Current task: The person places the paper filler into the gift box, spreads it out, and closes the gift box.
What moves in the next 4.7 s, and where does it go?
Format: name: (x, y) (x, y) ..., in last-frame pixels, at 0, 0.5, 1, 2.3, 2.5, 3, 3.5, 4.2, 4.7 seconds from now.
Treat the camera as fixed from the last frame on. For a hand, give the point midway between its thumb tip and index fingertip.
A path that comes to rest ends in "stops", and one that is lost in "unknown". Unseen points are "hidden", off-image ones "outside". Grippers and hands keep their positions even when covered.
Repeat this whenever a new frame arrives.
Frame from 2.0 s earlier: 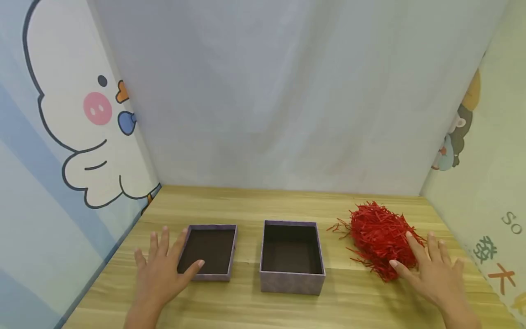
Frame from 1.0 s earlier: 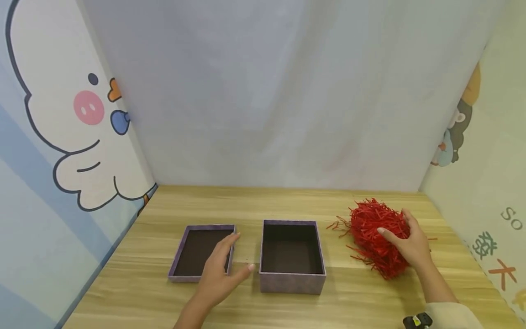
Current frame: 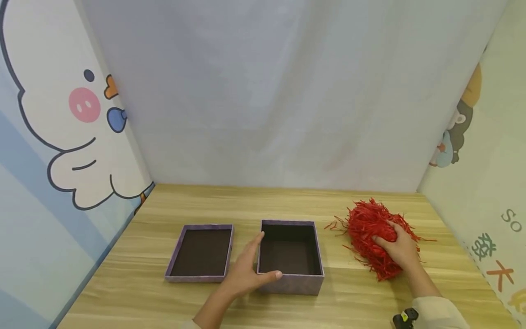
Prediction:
clump of red shredded paper: (377, 228) (376, 228) (384, 219) (413, 177) (411, 179) (378, 177) (346, 195) (304, 220) (288, 233)
right hand: (370, 225) (375, 227) (385, 219) (412, 177) (409, 177) (380, 178) (351, 194) (309, 215) (290, 223)

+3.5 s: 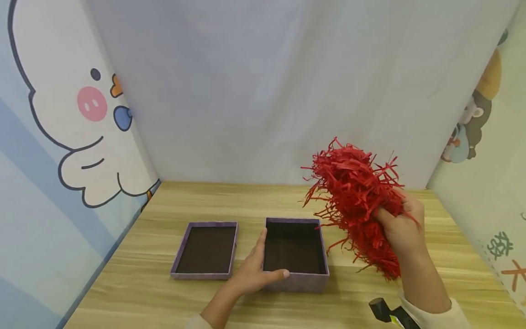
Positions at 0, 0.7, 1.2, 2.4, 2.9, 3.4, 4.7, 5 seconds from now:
clump of red shredded paper: (355, 194) (312, 218) (295, 231) (284, 249) (291, 249) (291, 246) (295, 248) (295, 248)
right hand: (360, 193) (316, 213) (297, 221) (282, 249) (292, 237) (288, 263) (323, 222) (311, 219)

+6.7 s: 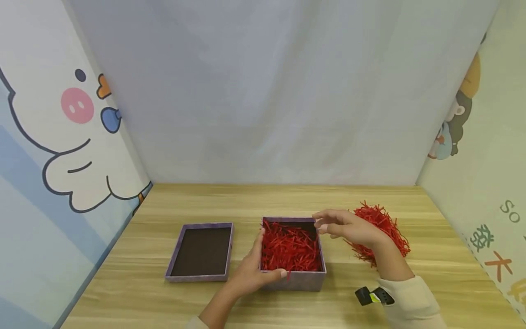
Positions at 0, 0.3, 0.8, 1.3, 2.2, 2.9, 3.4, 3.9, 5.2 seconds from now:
clump of red shredded paper: (290, 249) (290, 249) (290, 249) (289, 250) (288, 251) (281, 244) (280, 245) (289, 249) (288, 252)
right hand: (310, 219) (312, 218) (294, 220) (279, 230) (277, 224) (280, 259) (281, 252) (312, 203) (276, 230)

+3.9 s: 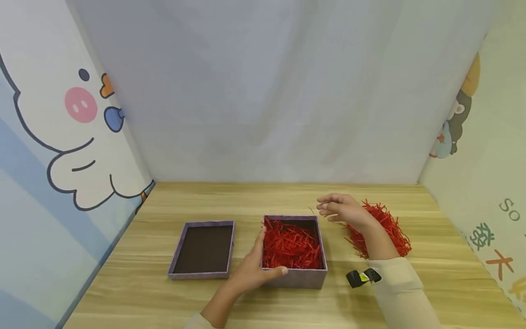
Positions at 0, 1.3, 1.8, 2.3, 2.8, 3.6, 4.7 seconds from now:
clump of red shredded paper: (384, 228) (384, 228) (384, 228) (384, 228) (384, 228) (371, 230) (370, 230)
right hand: (314, 202) (278, 228) (320, 217) (346, 219) (373, 206) (359, 218) (358, 227)

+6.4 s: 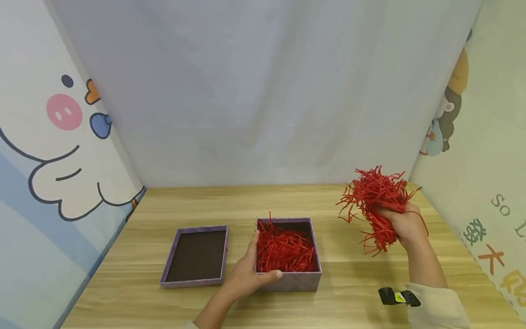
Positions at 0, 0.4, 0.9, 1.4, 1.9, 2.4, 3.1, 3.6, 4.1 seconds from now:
clump of red shredded paper: (378, 202) (357, 199) (316, 203) (294, 212) (276, 228) (272, 240) (275, 238) (272, 241) (272, 246)
right hand: (365, 198) (348, 196) (310, 203) (289, 210) (276, 228) (274, 241) (273, 232) (267, 237) (269, 244)

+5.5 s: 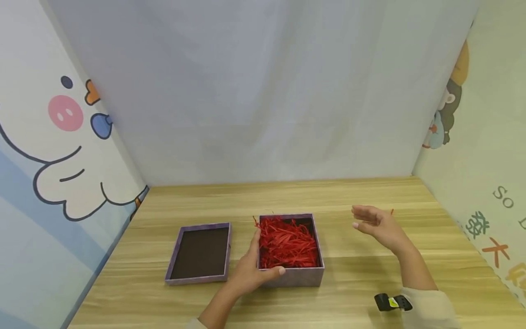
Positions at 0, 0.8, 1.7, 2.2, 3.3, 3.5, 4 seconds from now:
single red paper strand: (392, 213) (392, 213) (387, 219) (390, 215) (334, 215) (320, 221) hidden
right hand: (344, 212) (377, 213) (377, 220) (376, 213) (324, 212) (309, 219) (278, 231)

